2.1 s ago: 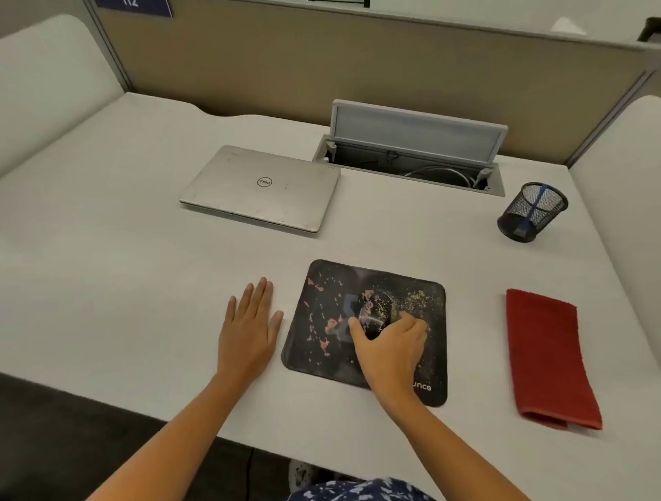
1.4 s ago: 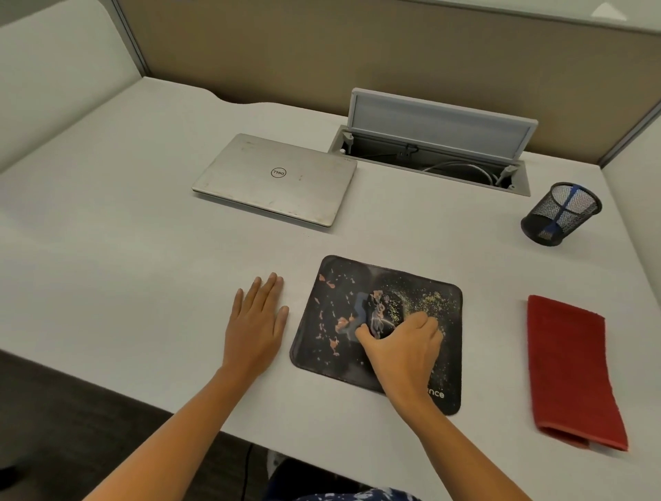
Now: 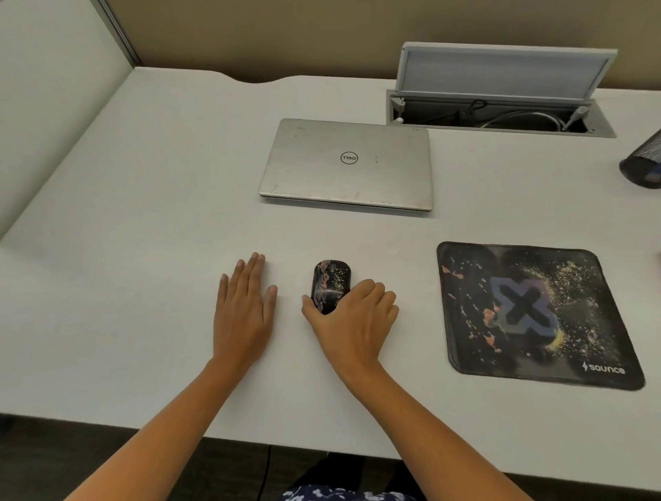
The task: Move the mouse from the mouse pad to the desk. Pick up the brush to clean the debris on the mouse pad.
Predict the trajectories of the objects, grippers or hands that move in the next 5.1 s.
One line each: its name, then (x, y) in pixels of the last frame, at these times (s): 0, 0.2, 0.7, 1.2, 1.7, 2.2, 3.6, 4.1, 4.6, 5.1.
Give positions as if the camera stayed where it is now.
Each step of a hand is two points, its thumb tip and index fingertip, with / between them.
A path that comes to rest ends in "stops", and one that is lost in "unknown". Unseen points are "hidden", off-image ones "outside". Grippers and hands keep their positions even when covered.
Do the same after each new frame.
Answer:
black mouse pad with X logo: (530, 310) (530, 310) (530, 310) (530, 310) (531, 312) (536, 293) stops
small blue brush: outside outside outside outside outside outside outside outside outside (595, 236)
left hand: (270, 288)/(258, 257) (275, 289)/(262, 256) (408, 286)/(394, 244) (446, 303)/(434, 285) (449, 296)/(435, 292) (455, 272)/(444, 270) (481, 252)/(456, 223) stops
right hand: (307, 293)/(355, 299) (333, 284)/(376, 295) (521, 283)/(542, 284) (642, 307)/(638, 301) (629, 304)/(625, 303) (638, 292)/(633, 290) outside outside outside (602, 224)/(614, 223)

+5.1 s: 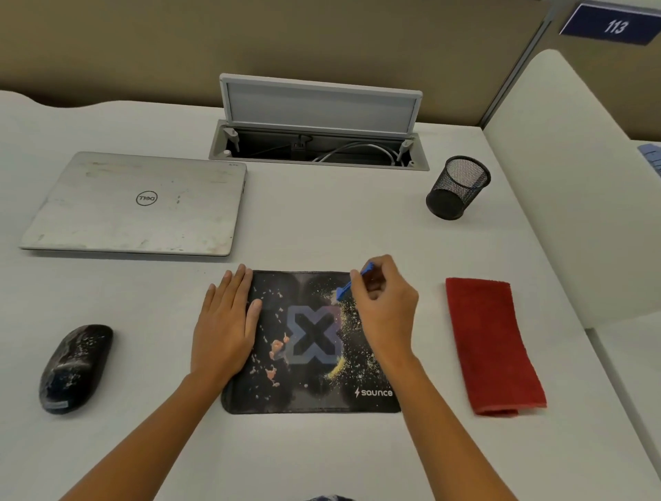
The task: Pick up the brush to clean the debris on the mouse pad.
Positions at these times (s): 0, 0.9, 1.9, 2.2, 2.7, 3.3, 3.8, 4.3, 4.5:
small blue brush: (353, 282) (317, 279) (371, 270) (363, 276) (346, 272) (356, 269) (410, 264) (403, 275) (402, 292)
right hand: (354, 271)/(362, 271) (332, 270)/(330, 270) (366, 263)/(366, 265) (367, 265)/(366, 269) (349, 259)/(353, 261) (373, 258)/(367, 262) (416, 256)/(413, 258) (412, 269)/(404, 273) (412, 272)/(405, 280)

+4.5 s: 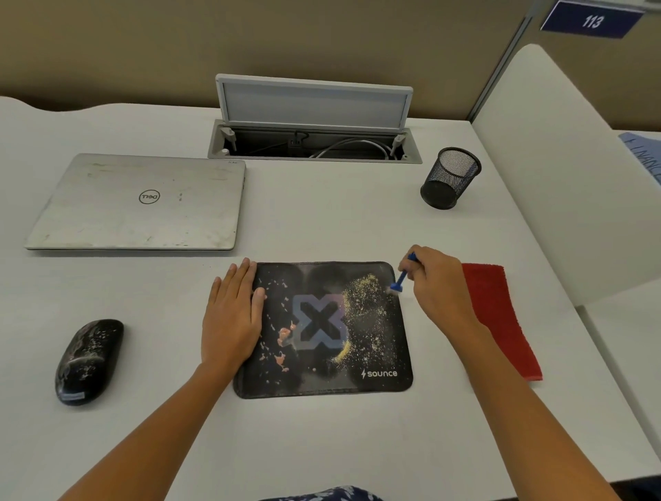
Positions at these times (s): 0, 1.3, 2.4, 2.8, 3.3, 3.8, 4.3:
small blue brush: (403, 275) (395, 265) (405, 301) (410, 298) (394, 272) (381, 266) (392, 291)
right hand: (412, 257)/(405, 265) (404, 262)/(396, 261) (418, 287)/(408, 290) (426, 290)/(416, 296) (408, 271)/(399, 267) (395, 260)/(386, 267) (408, 289)/(399, 290)

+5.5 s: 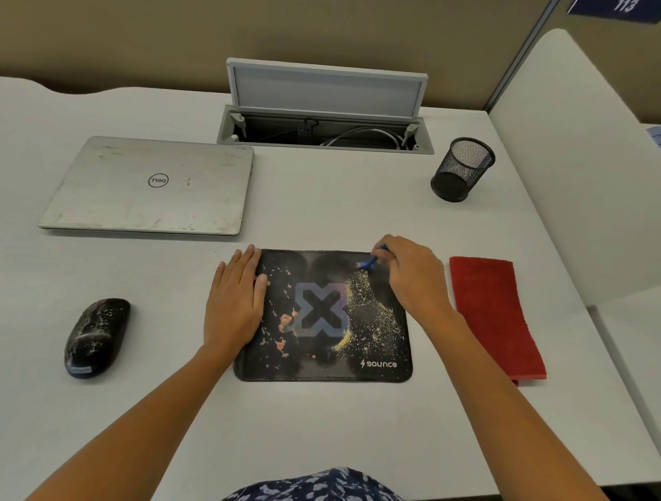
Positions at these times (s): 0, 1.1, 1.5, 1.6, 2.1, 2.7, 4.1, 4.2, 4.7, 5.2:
small blue brush: (373, 258) (408, 302) (412, 304) (421, 304) (371, 269) (371, 285) (410, 312) (416, 297) (408, 297) (359, 284)
right hand: (384, 249)/(375, 255) (422, 286)/(414, 290) (432, 296)/(422, 300) (437, 300)/(426, 301) (382, 265)/(375, 261) (380, 271)/(372, 273) (429, 298)/(419, 299) (435, 299)/(425, 298) (418, 292)/(411, 291) (368, 273)/(362, 274)

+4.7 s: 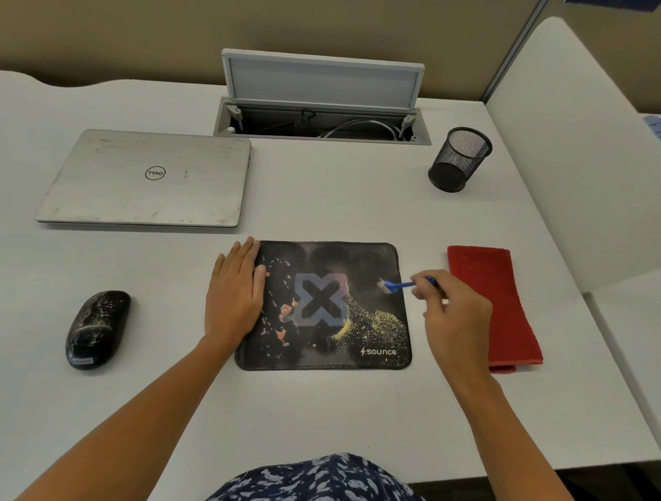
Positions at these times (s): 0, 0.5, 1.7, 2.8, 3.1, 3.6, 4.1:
small blue brush: (407, 284) (358, 273) (364, 293) (401, 289) (412, 304) (419, 310) (426, 329)
right hand: (417, 280)/(410, 278) (368, 262)/(361, 263) (369, 281)/(367, 284) (415, 297)/(407, 294) (426, 301)/(420, 298) (434, 315)/(427, 309) (440, 331)/(436, 321)

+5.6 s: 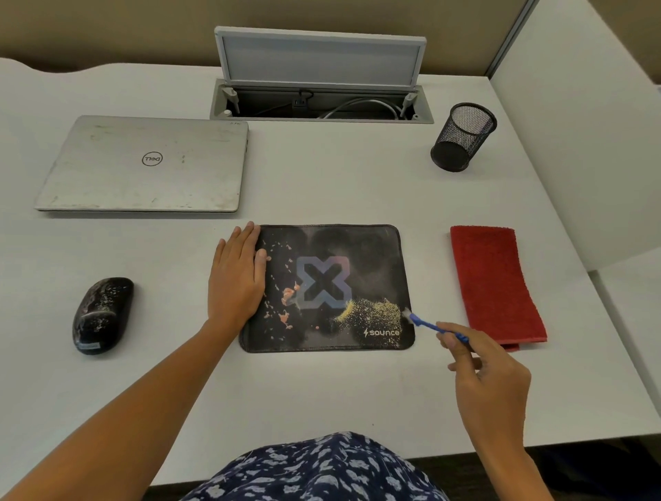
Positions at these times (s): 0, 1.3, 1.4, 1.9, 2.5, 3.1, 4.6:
small blue brush: (434, 327) (424, 330) (416, 339) (353, 301) (345, 331) (320, 348) (372, 333)
right hand: (444, 342)/(438, 329) (431, 339)/(425, 325) (424, 343)/(418, 332) (369, 303)/(359, 295) (356, 326)/(348, 327) (337, 346)/(325, 343) (388, 340)/(377, 333)

